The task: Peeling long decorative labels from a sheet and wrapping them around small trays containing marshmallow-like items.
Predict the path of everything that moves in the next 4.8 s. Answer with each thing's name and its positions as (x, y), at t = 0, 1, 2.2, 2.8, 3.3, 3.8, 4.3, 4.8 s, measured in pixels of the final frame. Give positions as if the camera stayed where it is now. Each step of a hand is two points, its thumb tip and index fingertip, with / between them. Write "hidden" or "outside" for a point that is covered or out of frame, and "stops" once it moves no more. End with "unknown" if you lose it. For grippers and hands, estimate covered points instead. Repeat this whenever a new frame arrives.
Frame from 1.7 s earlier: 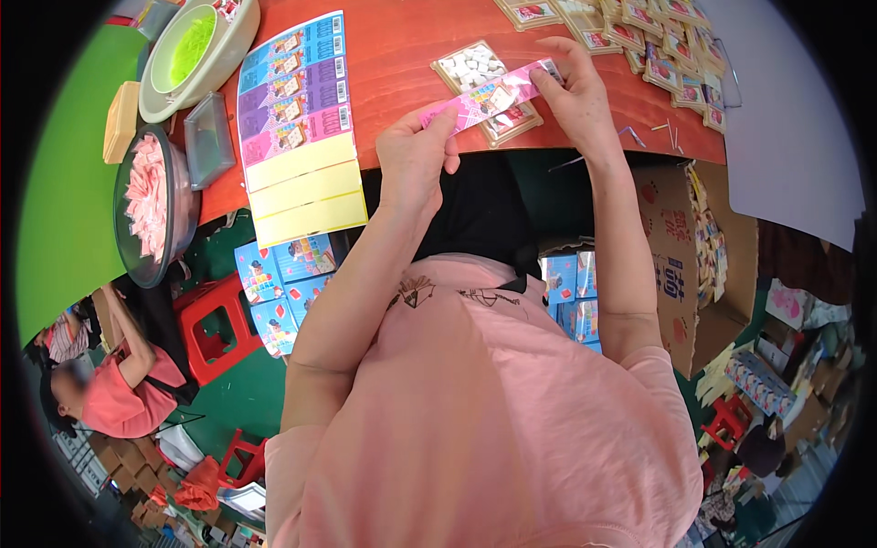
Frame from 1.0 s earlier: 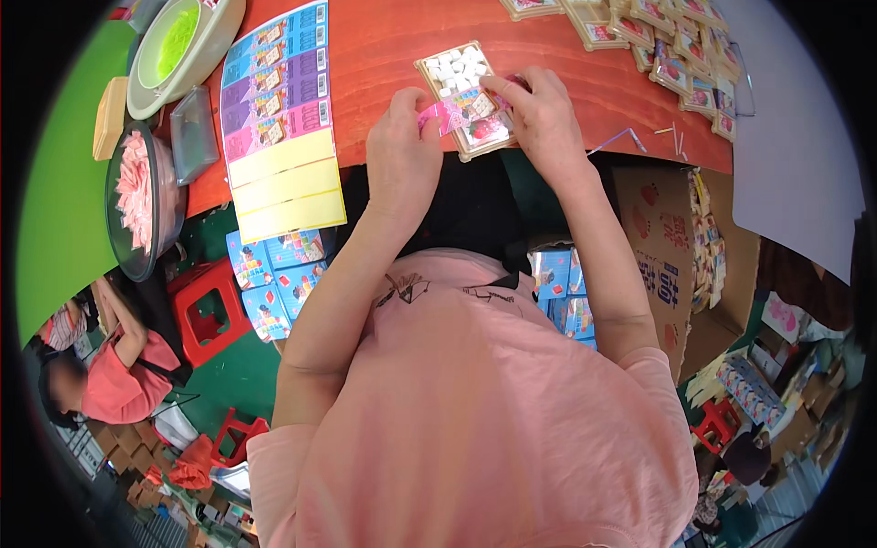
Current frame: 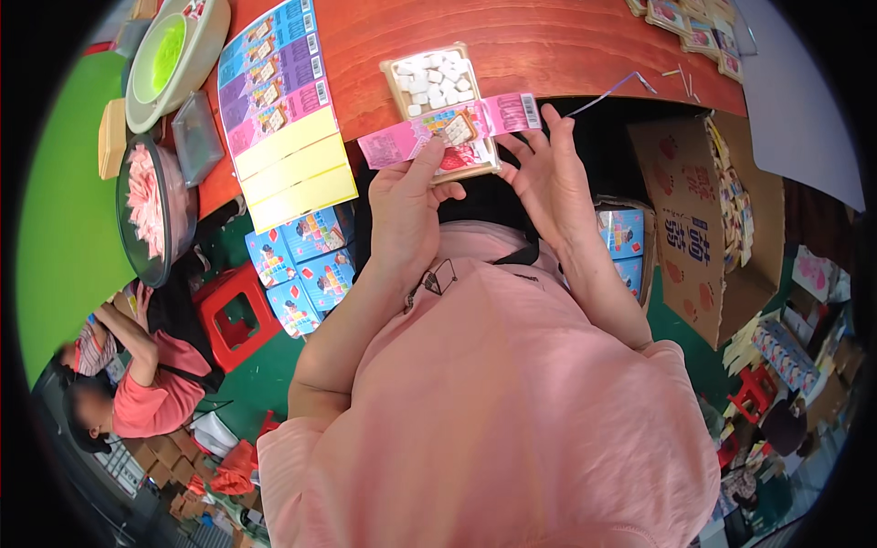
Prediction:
beige marshmallow tray: (441, 115) (459, 127) (480, 109) outside outside hidden hidden hidden
long pink label: (452, 130) (480, 154) (490, 133) outside hidden hidden hidden hidden
beige marshmallow tray: outside outside outside outside outside (442, 29) (428, 43) (428, 41)
left hand: (434, 142)/(449, 141) (456, 167)/(456, 135) (484, 137)/(481, 114) (527, 6)/outside outside (475, 62)/(471, 35) (461, 81)/(456, 55) (479, 88)/(457, 61)
right hand: (581, 120)/(538, 103) (522, 143)/(512, 139) (500, 75)/(504, 53) unknown

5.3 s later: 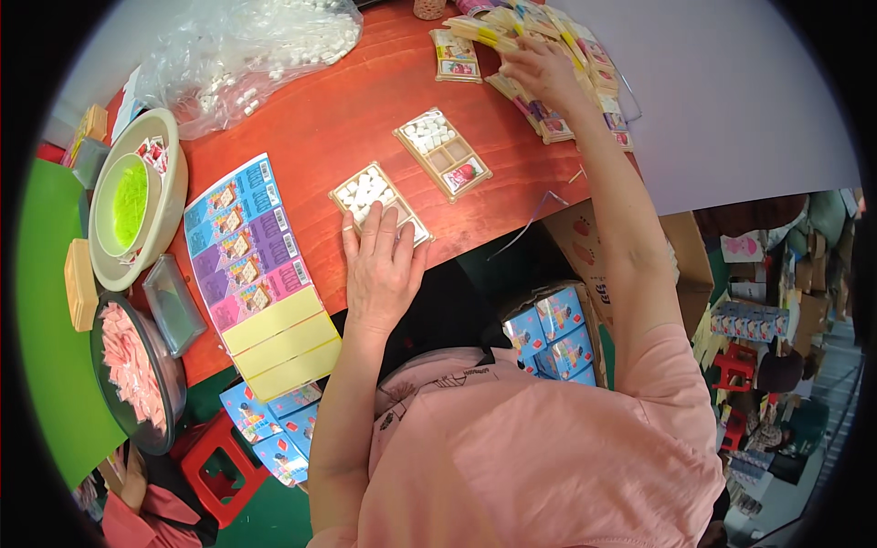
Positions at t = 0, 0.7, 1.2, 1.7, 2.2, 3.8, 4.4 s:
long pink label: (259, 295) (259, 295) (275, 274) (301, 285) (300, 281) (399, 275) (380, 205)
long purple label: (251, 270) (251, 270) (260, 252) (282, 268) (280, 269) (254, 251) (254, 251)
yellow-backed label sheet: (258, 285) (258, 285) (277, 274) (304, 281) (302, 280) (266, 273) (266, 273)
left hand: (423, 243)/(407, 227) (407, 249)/(393, 231) (286, 359)/(279, 357) (289, 338)/(290, 327) (280, 333)/(280, 324) (336, 288)/(362, 285) (361, 222)/(330, 215)
right hand: (511, 68)/(508, 51) (443, 161)/(451, 137) (284, 325)/(270, 306) (307, 322)/(295, 315) (279, 330)/(275, 324) (430, 250)/(430, 202) (410, 182)/(407, 158)

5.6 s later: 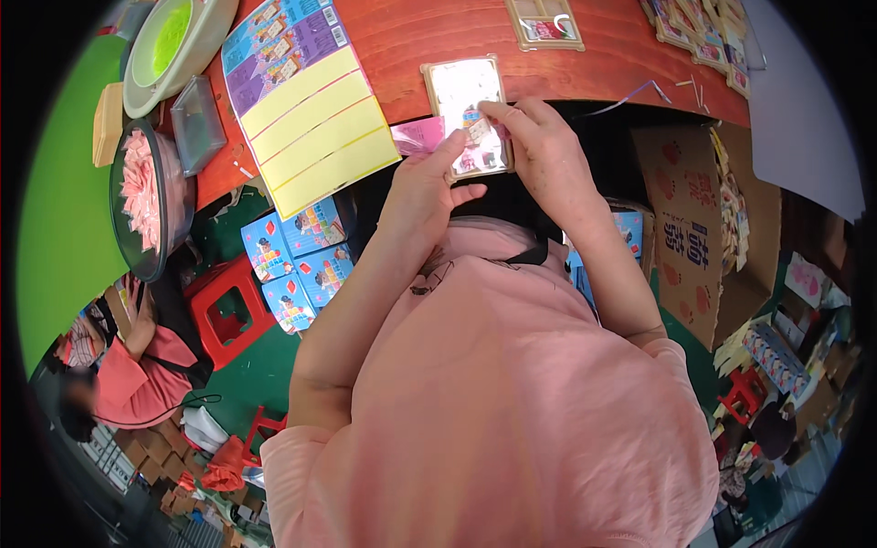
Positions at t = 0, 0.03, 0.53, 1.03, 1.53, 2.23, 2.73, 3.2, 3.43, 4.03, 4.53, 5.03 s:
beige marshmallow tray: (467, 118) (470, 121) (477, 107) (521, 107) (490, 157) (579, 266) outside outside hidden hidden hidden hidden
long pink label: (466, 129) (469, 132) (478, 124) (522, 128) (530, 190) (586, 239) (543, 1) hidden hidden hidden hidden hidden
beige marshmallow tray: (544, 18) (544, 18) (544, 18) (544, 18) (544, 18) (544, 18) (534, 18) (526, 19) (490, 34) (487, 20) (498, 29) (498, 29)
long purple label: (288, 67) (288, 67) (288, 67) (288, 67) (288, 67) (288, 67) (288, 67) (288, 67) (288, 67) (301, 68) (365, 104) (361, 103)
yellow-backed label sheet: (302, 93) (302, 93) (302, 93) (302, 93) (302, 93) (302, 93) (302, 93) (302, 93) (302, 93) (313, 92) (373, 127) (367, 129)
left hand: (457, 130)/(469, 139) (455, 128)/(468, 135) (459, 124)/(471, 118) (471, 135)/(449, 113) (480, 189)/(487, 158) (535, 237)/(564, 224) outside (558, 68)/(555, 30) (525, 81)/(517, 42) (303, 175)/(277, 178) (336, 169)/(338, 157) (327, 165)/(324, 158)
right hand: (514, 129)/(493, 99) (514, 127)/(495, 98) (540, 144)/(523, 129) (538, 134)/(530, 120) (571, 166)/(559, 162) (553, 215)/(532, 174) (538, 33)/outside outside outside (451, 46)/(447, 17) (330, 145)/(323, 137) (327, 164)/(318, 156)

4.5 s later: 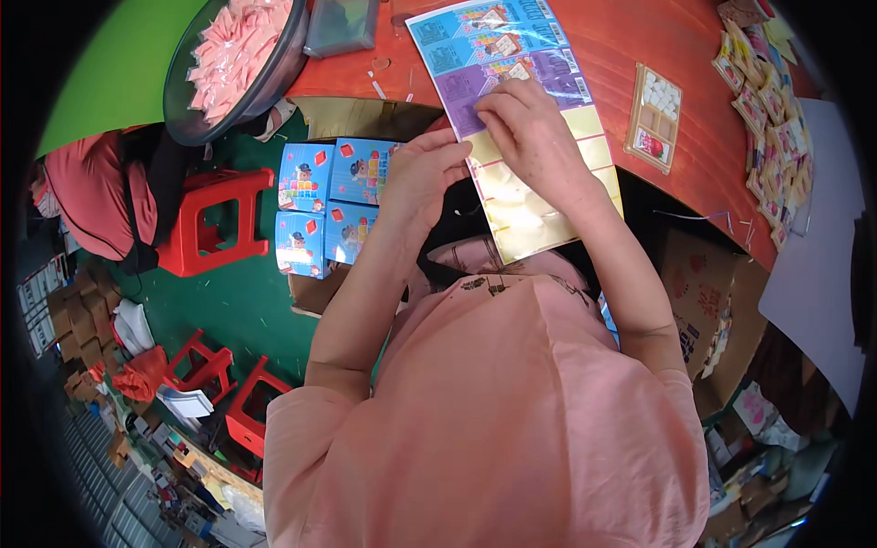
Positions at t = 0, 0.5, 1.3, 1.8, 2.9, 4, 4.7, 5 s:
long purple label: (522, 101) (525, 99) (499, 62) (723, 83) (636, 76) (613, 114) (651, 124) (563, 37)
yellow-backed label sheet: (522, 126) (524, 127) (506, 88) (576, 96) stops
thin pink label-edge strip: hidden hidden hidden hidden hidden hidden (725, 162) (715, 235)
left hand: (466, 142)/(468, 131) (467, 134)/(465, 125) (429, 84)/(427, 80) (438, 36)/(436, 25) (631, 86)/(637, 86) (598, 134)/(616, 129) (677, 120)/(673, 110) (590, 18)/(602, 24)
right hand: (488, 119)/(485, 108) (476, 134)/(473, 122) (512, 65)/(514, 65) (762, 113)/(753, 99) (615, 143)/(626, 128) (692, 120)/(675, 113) (716, 174)/(734, 157) (711, 239)/(716, 233)

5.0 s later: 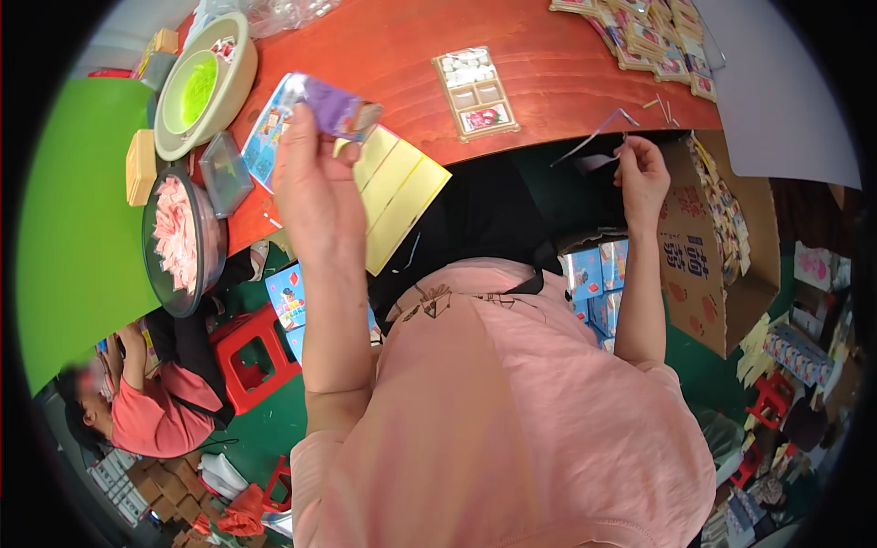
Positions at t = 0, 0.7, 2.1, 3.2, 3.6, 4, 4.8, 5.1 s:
beige marshmallow tray: (476, 93) (476, 93) (476, 93) (476, 93) (476, 93) (476, 93) (462, 133) (468, 135)
long purple label: (336, 110) (410, 165) (436, 173) (501, 134) (481, 105) (473, 95) (463, 137) (466, 137)
thin pink label-edge strip: (625, 138) (611, 78) (627, 103) (577, 108) (554, 67) (539, 55) (523, 107) (525, 113)
left hand: (295, 112)/(311, 102) (342, 125)/(354, 118) (378, 122)/(392, 122) (446, 136)/(451, 134) (431, 107)/(431, 122) (427, 101)/(429, 120) (430, 148)/(413, 148) (424, 143)/(409, 154)
right hand: (622, 146)/(625, 136) (607, 105)/(607, 85) (604, 156)/(589, 126) (578, 155)/(579, 154) (547, 94)/(558, 100) (527, 77)/(544, 83) (516, 138)/(529, 138) (518, 143)/(531, 141)

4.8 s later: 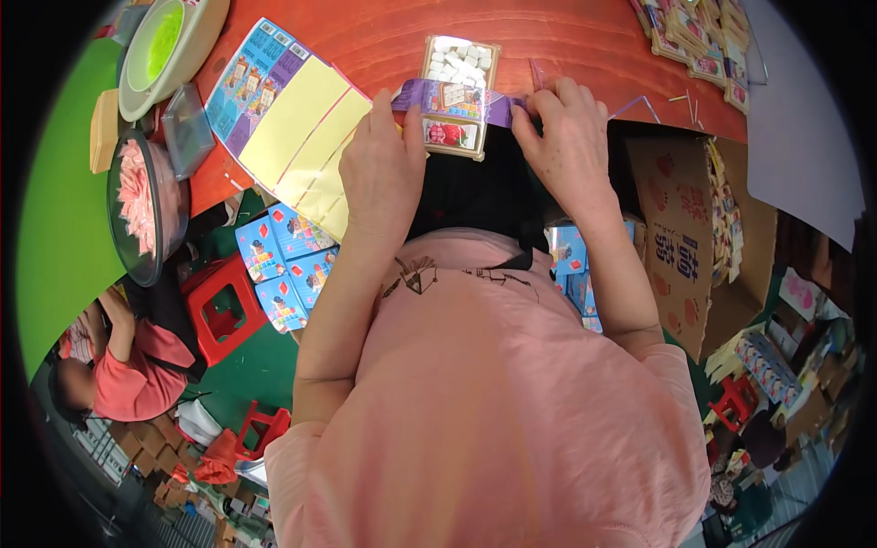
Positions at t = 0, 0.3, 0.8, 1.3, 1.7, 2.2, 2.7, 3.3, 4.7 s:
beige marshmallow tray: (456, 97) (464, 99) (483, 103) (487, 109) (528, 141) (544, 135) (546, 150) (537, 233) (507, 262)
long purple label: (458, 100) (461, 100) (480, 104) (482, 112) (510, 153) (516, 144) (536, 168) (538, 196) (514, 230)
thin pink label-edge strip: (536, 75) (537, 82) (557, 92) (549, 111) hidden hidden hidden (567, 135) (526, 169)
left hand: (416, 109)/(396, 107) (411, 102)/(393, 112) (439, 113)/(404, 115) (475, 137)/(486, 132) (518, 183)/(527, 175) (522, 181)/(526, 174) (516, 175)/(515, 148) (505, 220)/(532, 186) (480, 258)/(501, 227)
right hand: (520, 109)/(536, 111) (522, 116)/(538, 115) (542, 125)/(557, 124) (547, 132)/(555, 131) (532, 151)/(520, 138) (551, 170)/(538, 159) (551, 176)/(544, 171) (539, 215)/(553, 186) (525, 244)/(521, 219)

